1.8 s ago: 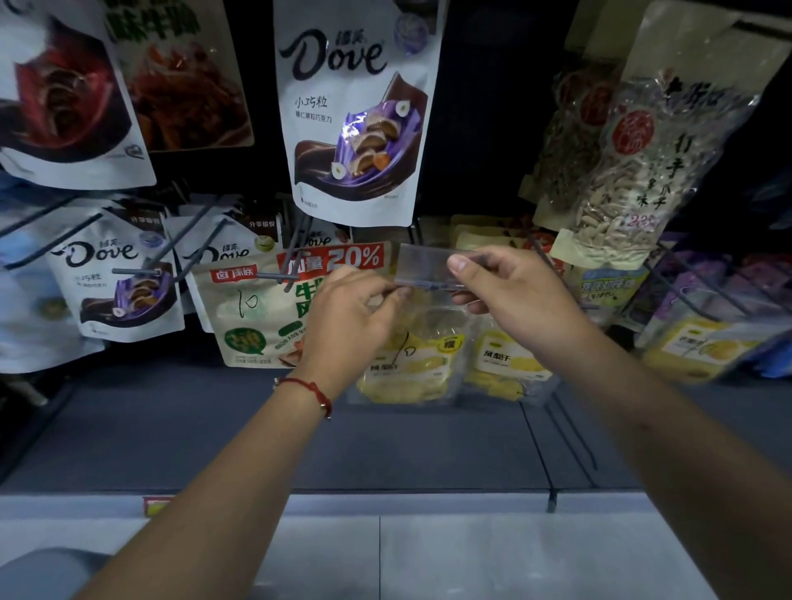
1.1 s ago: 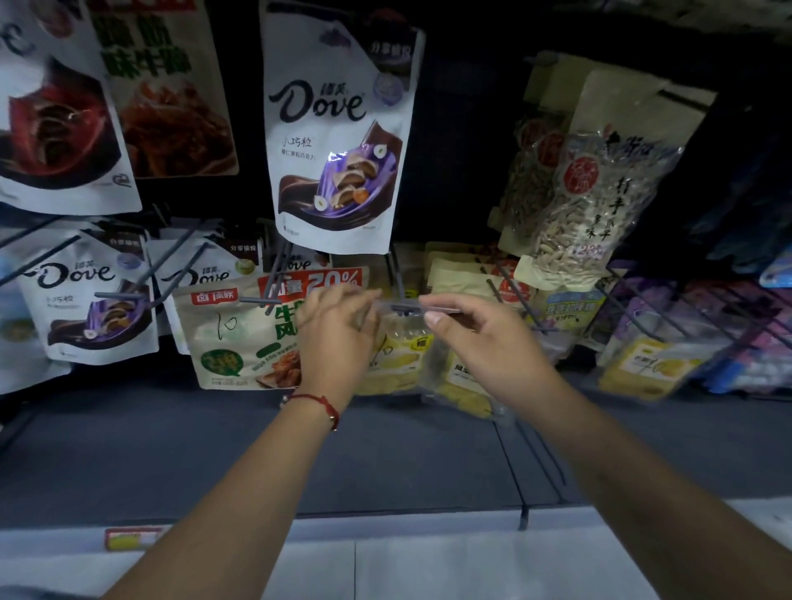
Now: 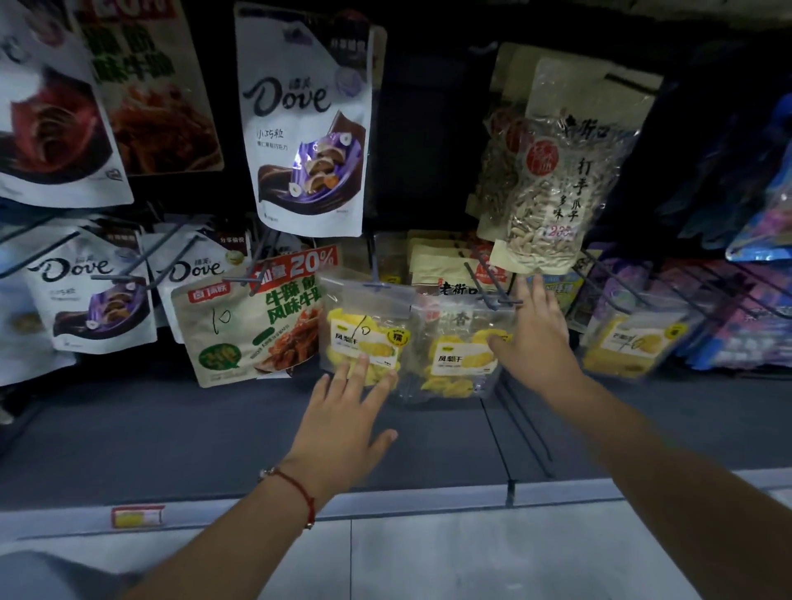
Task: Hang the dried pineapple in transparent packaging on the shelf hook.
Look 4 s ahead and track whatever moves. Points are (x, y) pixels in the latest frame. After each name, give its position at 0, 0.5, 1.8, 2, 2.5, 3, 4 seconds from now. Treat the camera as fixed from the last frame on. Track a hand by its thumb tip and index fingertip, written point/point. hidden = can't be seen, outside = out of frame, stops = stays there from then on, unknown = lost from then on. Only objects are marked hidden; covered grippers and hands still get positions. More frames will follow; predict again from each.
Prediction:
clear dried pineapple bag: (460, 350) (463, 360) (368, 356) (362, 357) (372, 370) (383, 358) (384, 345)
left hand: (397, 424)/(393, 362) (390, 412)/(385, 354) (345, 346)/(347, 356) (341, 319)/(344, 326) (351, 314)/(353, 316) (363, 285)/(362, 292) (346, 362)/(332, 295)
right hand: (487, 334)/(521, 278) (500, 318)/(504, 322) (394, 316)/(370, 274) (381, 315)/(364, 267) (392, 313)/(363, 252) (381, 270)/(383, 276) (393, 290)/(383, 270)

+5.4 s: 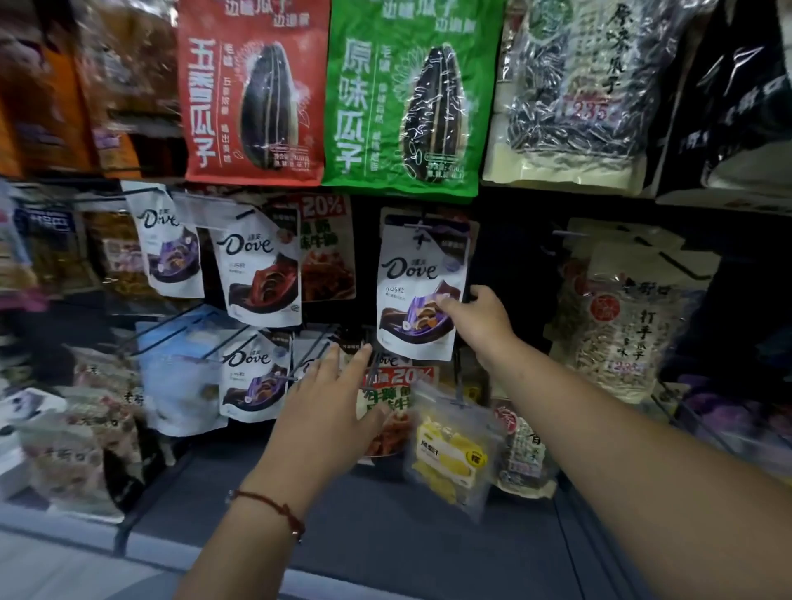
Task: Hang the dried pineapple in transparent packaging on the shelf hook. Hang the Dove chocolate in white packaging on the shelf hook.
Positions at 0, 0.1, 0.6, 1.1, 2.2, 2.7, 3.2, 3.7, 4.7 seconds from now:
white and purple Dove chocolate pouch: (421, 291) (421, 291) (417, 301) (384, 392) (162, 358) (184, 351) (181, 386) (254, 414) (302, 422)
left hand: (388, 399)/(364, 333) (379, 398)/(358, 334) (372, 414)/(359, 355) (337, 412)/(332, 364) (142, 299)/(141, 313) (163, 286)/(160, 293) (140, 321)/(161, 332) (238, 337)/(256, 349) (284, 380)/(288, 382)
right hand: (436, 296)/(451, 297) (437, 293)/(444, 309) (435, 299)/(430, 307) (424, 364)/(419, 370) (151, 308)/(157, 307) (191, 301)/(188, 293) (190, 348)/(190, 343) (268, 376)/(266, 375) (304, 389)/(307, 392)

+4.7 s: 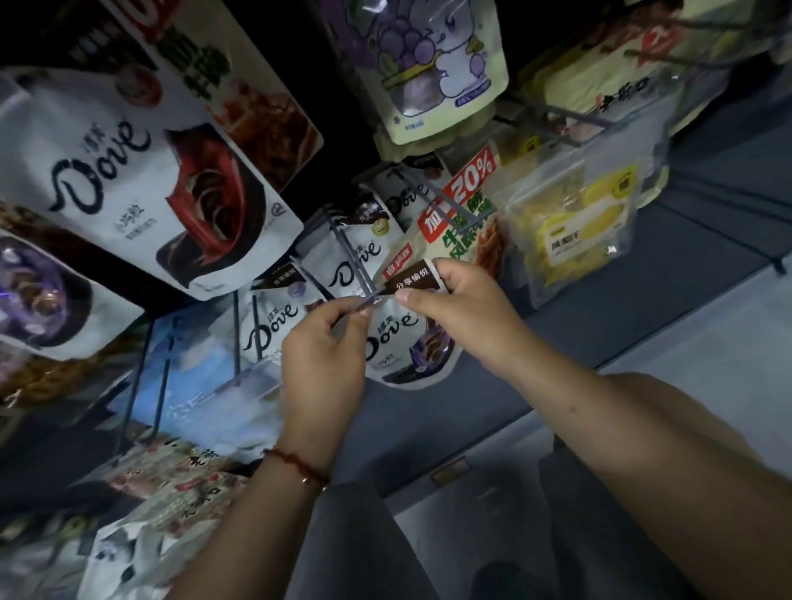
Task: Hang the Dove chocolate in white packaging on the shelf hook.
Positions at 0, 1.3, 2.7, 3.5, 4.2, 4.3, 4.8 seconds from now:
white and purple Dove chocolate pouch: (406, 328) (395, 306) (395, 306) (395, 306) (395, 306) (395, 306) hidden
beef tendon snack bag with red 20% banner: (452, 223) (468, 227) (457, 223) (473, 238) (472, 418) (450, 433) (326, 477)
left hand: (363, 304)/(373, 301) (384, 323)/(333, 279) (418, 387)/(377, 312) (422, 363)/(388, 292) (432, 389)/(443, 329) (426, 377)/(456, 356) (244, 440)/(250, 429)
right hand: (398, 291)/(401, 292) (492, 265)/(474, 238) (433, 294)/(383, 216) (431, 283)/(439, 277) (473, 344)/(486, 343) (455, 349)/(470, 349) (237, 393)/(233, 310)

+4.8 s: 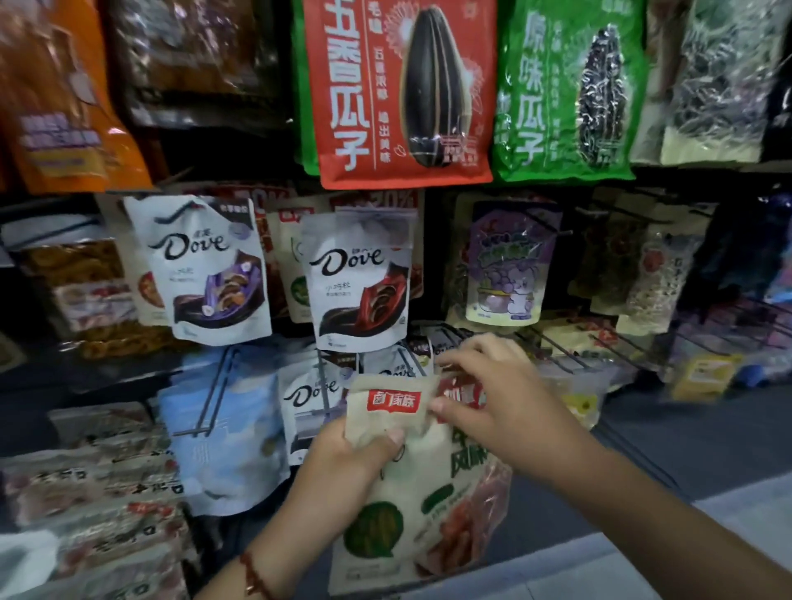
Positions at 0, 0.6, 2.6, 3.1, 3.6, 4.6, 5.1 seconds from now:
beef tendon snack bag with red 20% banner: (421, 482) (333, 379) hidden hidden hidden (195, 271) (195, 271)
white and purple Dove chocolate pouch: (204, 268) (204, 268) hidden hidden hidden (426, 525) (441, 454)
left hand: (400, 431)/(408, 426) (253, 319)/(228, 217) unknown
right hand: (431, 399)/(431, 361) (326, 285)/(330, 290) unknown

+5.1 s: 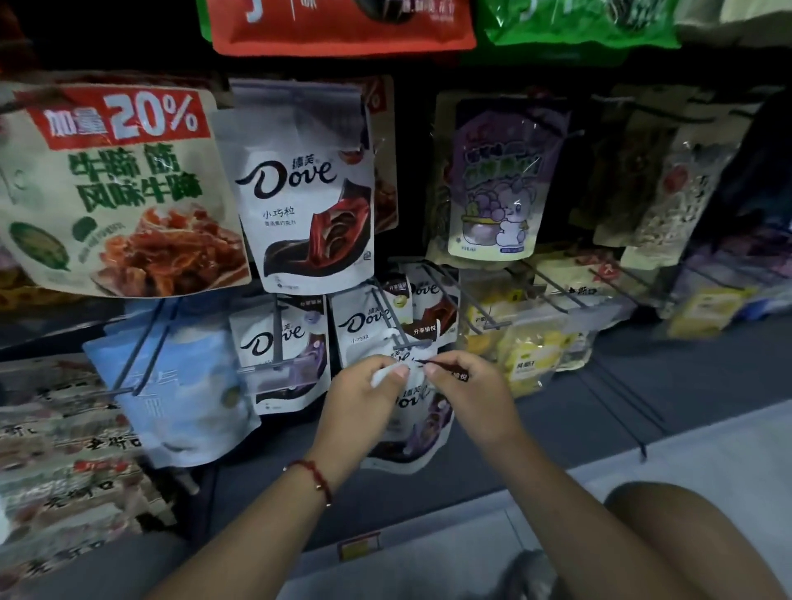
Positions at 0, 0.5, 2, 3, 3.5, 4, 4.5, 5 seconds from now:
white and purple Dove chocolate pouch: (408, 414) (407, 391) (398, 381) stops
white and red Dove chocolate pouch: (303, 198) (303, 198) (303, 198) (320, 222) (336, 426) (429, 519) (498, 483) (510, 410)
left hand: (403, 364)/(409, 380) (395, 343)/(405, 347) (357, 355)/(335, 275) (269, 175)/(211, 65) (284, 319)/(264, 321) (440, 459)/(421, 467) (500, 429)/(482, 441) (508, 379)/(501, 387)
right hand: (427, 363)/(424, 364) (426, 337)/(422, 336) (395, 327)/(413, 236) (316, 174)/(325, 150) (324, 334)/(322, 317) (474, 452)/(482, 449) (539, 444)/(546, 451) (513, 393)/(523, 398)

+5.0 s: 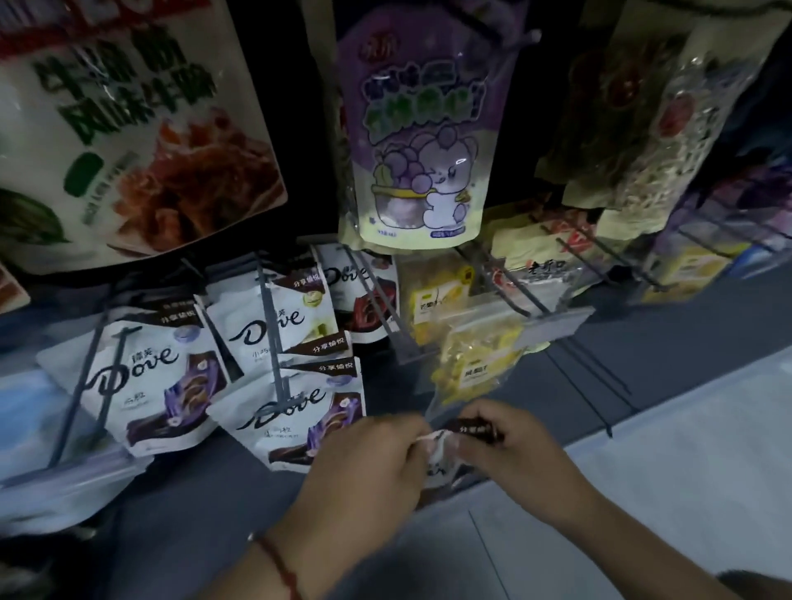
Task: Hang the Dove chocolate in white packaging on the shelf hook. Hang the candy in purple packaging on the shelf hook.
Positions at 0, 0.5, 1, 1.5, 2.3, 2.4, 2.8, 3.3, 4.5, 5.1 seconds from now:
white and red Dove chocolate pouch: (443, 458) (430, 428) (402, 406) (395, 376) (389, 381) (389, 381) (389, 381) (389, 381) hidden hidden
purple grape candy pouch: (421, 124) (421, 124) (421, 124) (421, 124) (421, 124) (421, 124) (421, 124) (418, 134) outside outside
left hand: (435, 432)/(426, 440) (414, 369)/(424, 379) (385, 351)/(393, 350) (378, 330)/(375, 327) (404, 526)/(370, 430) (421, 539)/(381, 429) (426, 260)/(401, 140) (417, 171)/(403, 192) outside outside
right hand: (446, 438)/(459, 447) (441, 369)/(447, 378) (417, 349)/(419, 358) (409, 328)/(412, 342) (434, 467)/(450, 367) (456, 485)/(467, 374) (503, 246)/(538, 128) (440, 178)/(461, 177) outside outside

